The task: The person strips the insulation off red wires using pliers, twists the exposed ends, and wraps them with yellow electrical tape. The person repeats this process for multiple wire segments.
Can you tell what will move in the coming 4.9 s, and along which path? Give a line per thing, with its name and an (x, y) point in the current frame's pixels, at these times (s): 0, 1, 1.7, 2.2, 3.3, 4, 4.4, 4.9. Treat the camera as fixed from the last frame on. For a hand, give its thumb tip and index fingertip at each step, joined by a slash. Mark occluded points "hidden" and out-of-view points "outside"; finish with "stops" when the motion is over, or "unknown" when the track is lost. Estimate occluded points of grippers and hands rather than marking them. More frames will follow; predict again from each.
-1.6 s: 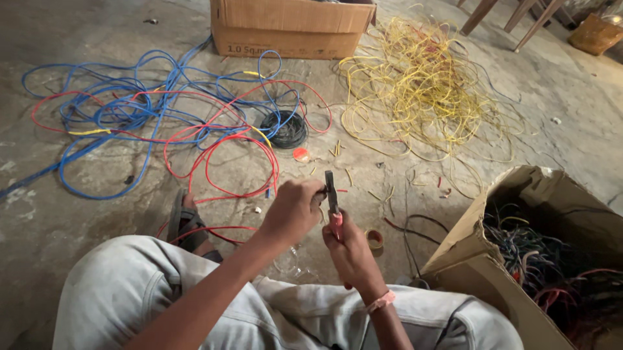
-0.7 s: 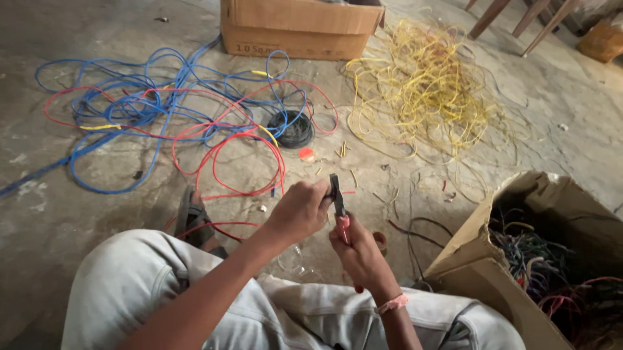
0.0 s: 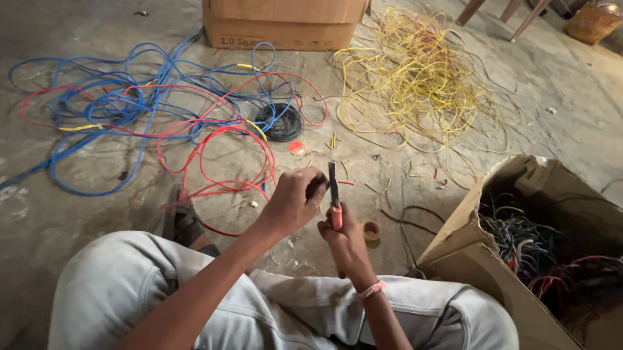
red-handled pliers: (336, 211) (333, 215) (331, 213) (335, 216) (334, 220) (328, 213) (342, 218) (358, 214)
left hand: (326, 185)/(320, 185) (321, 188)/(320, 192) (322, 182)/(312, 181) (324, 189)/(322, 184) (321, 193)/(314, 190) (257, 117)/(298, 102) (325, 177)/(321, 173) (345, 202)/(328, 193)
right hand: (323, 226)/(330, 219) (322, 224)/(332, 189) (322, 230)/(326, 197) (321, 227)/(324, 225) (323, 232)/(321, 218) (320, 235)/(315, 211) (328, 230)/(329, 212) (347, 234)/(347, 219)

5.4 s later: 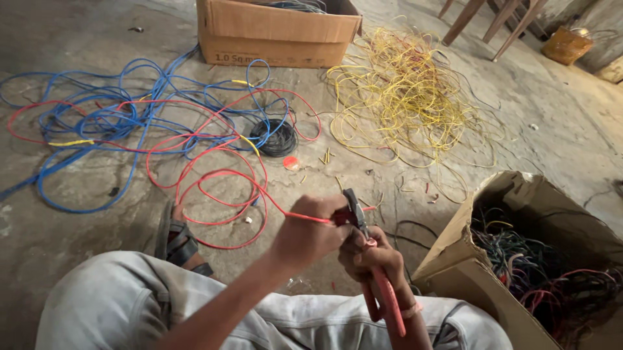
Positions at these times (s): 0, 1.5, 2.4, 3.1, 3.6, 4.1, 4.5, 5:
red-handled pliers: (370, 249) (384, 250) (334, 249) (343, 246) (350, 245) (355, 242) (359, 243) (330, 228)
left hand: (349, 225)/(344, 217) (332, 203)/(300, 200) (324, 196)/(320, 197) (332, 220)/(326, 217) (339, 226)/(325, 221) (349, 212)/(328, 228) (321, 178)/(316, 196) (294, 178)/(291, 187)
right hand: (363, 258)/(365, 250) (400, 218)/(384, 237) (323, 238)/(314, 239) (330, 244)/(330, 250) (339, 256)/(338, 249) (344, 242)/(347, 237) (355, 231)/(341, 228) (326, 213)/(316, 212)

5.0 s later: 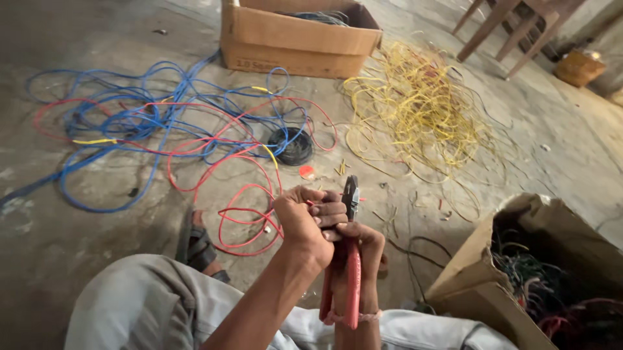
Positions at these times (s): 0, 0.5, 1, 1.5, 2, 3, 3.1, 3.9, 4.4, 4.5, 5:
red-handled pliers: (350, 241) (328, 222) (323, 210) (331, 232) (362, 255) (356, 267) stops
long looped red wire: (232, 181) (220, 178) (210, 172) (223, 179) (231, 170) (300, 193) (303, 195) (296, 238) (289, 203) (288, 195) (263, 179)
short red wire: hidden hidden hidden hidden hidden outside outside (612, 297) outside outside (444, 194)
left hand: (318, 191)/(315, 199) (297, 171)/(295, 180) (289, 159)/(290, 167) (283, 157)/(273, 171) (317, 188)/(311, 205) (360, 224)/(357, 222) (359, 226)/(355, 225) (319, 245)/(322, 233) (322, 232)/(320, 222) (332, 222)/(330, 215) (347, 198)/(348, 198)
right hand: (347, 226)/(337, 225) (329, 204)/(323, 206) (328, 193)/(323, 194) (338, 199)/(336, 209) (352, 238)/(352, 237) (456, 271)/(455, 267) (537, 291)/(536, 285) outside/(619, 302) outside outside (456, 195)/(450, 193)

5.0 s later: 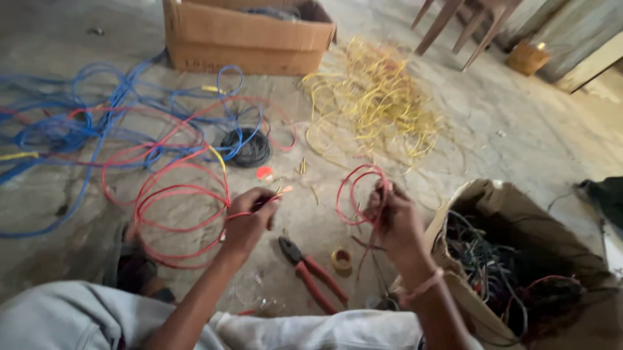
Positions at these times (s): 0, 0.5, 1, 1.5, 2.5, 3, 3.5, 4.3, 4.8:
red-handled pliers: (309, 271) (309, 271) (309, 271) (309, 271) (309, 271) (309, 271) (309, 271) (309, 271) (292, 274)
long looped red wire: (175, 192) (159, 204) (162, 212) (162, 209) (155, 210) (155, 208) (163, 211) (156, 212) (152, 213)
short red wire: (362, 187) (316, 213) (297, 222) (290, 228) (344, 234) (346, 204) (338, 215) (343, 223) (279, 233)
left hand: (276, 202)/(278, 202) (302, 236)/(297, 223) (281, 238)/(288, 228) (280, 232)/(275, 225) (258, 218)/(258, 212) (258, 221)/(259, 212) (281, 220)/(299, 234) (294, 225)/(296, 220) (274, 217)/(269, 217)
right hand: (382, 186)/(376, 184) (316, 215)/(312, 215) (311, 226)/(303, 227) (308, 230)/(302, 236) (441, 206)/(441, 202) (442, 209)/(442, 200) (373, 207)/(386, 197) (305, 238)/(307, 220) (285, 280)/(301, 271)

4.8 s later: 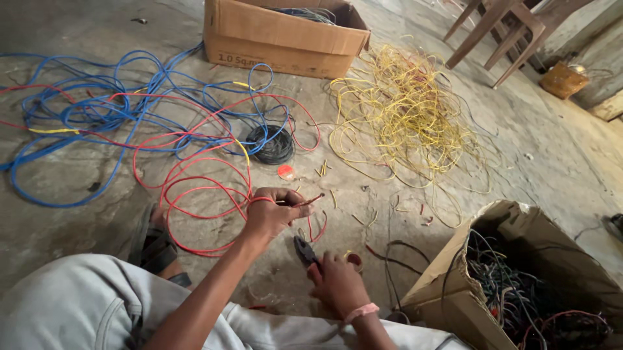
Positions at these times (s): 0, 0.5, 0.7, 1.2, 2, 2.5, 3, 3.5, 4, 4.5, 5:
red-handled pliers: (313, 266) (322, 257) (326, 260) (319, 252) (336, 239) (333, 244) (331, 251) (337, 249) (321, 250) (317, 254) (326, 251)
short red wire: (319, 224) (325, 215) (334, 215) (330, 218) (328, 218) (338, 220) (348, 229) (346, 227) (343, 234) (333, 234) (336, 238)
left hand: (312, 208)/(307, 208) (303, 206)/(291, 205) (303, 198)/(283, 190) (306, 205)/(288, 191) (314, 212)/(304, 203) (311, 209)/(307, 206) (314, 209)/(307, 195) (316, 209)/(313, 210) (306, 207)/(304, 207) (307, 210)/(299, 212) (314, 223)/(305, 222)
right hand: (309, 271)/(325, 265) (316, 260)/(317, 274) (320, 277)/(317, 269) (314, 274)/(304, 256) (325, 250)/(327, 244) (318, 250)/(320, 249) (322, 265)/(317, 272) (311, 256)/(318, 269) (315, 270)/(305, 271) (309, 278)/(305, 286) (317, 275)/(315, 280)

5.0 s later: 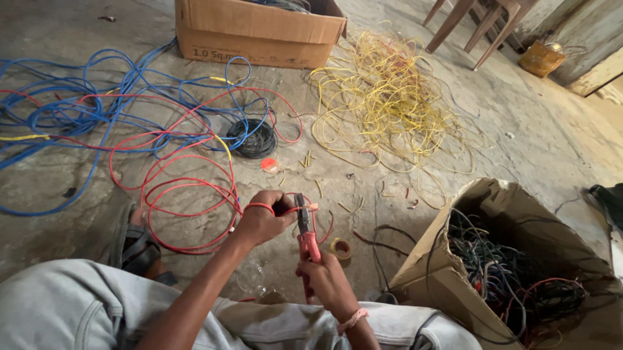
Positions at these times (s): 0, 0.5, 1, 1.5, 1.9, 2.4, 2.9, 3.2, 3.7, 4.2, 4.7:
red-handled pliers: (308, 242) (306, 244) (304, 240) (305, 241) (310, 239) (311, 236) (306, 240) (304, 239) (347, 225) stops
short red wire: (319, 228) (324, 230) (322, 232) (320, 229) (322, 229) (267, 241) (313, 225) (324, 236) (305, 197) (301, 199) (315, 201)
left hand: (296, 215)/(288, 215) (297, 216)/(293, 212) (299, 211)/(296, 206) (300, 210)/(294, 205) (300, 207)/(293, 209) (300, 209)/(297, 217) (293, 215)/(289, 210) (293, 213)/(289, 208) (269, 205)/(265, 203) (267, 207)/(264, 191) (308, 198)/(294, 194)
right hand: (301, 266)/(300, 272) (301, 262)/(296, 264) (295, 251)/(296, 257) (298, 251)/(291, 246) (301, 257)/(298, 242) (303, 250)/(309, 244) (300, 256)/(295, 248) (295, 260)/(297, 256) (339, 233)/(334, 239) (338, 234)/(333, 242) (335, 240)/(331, 240)

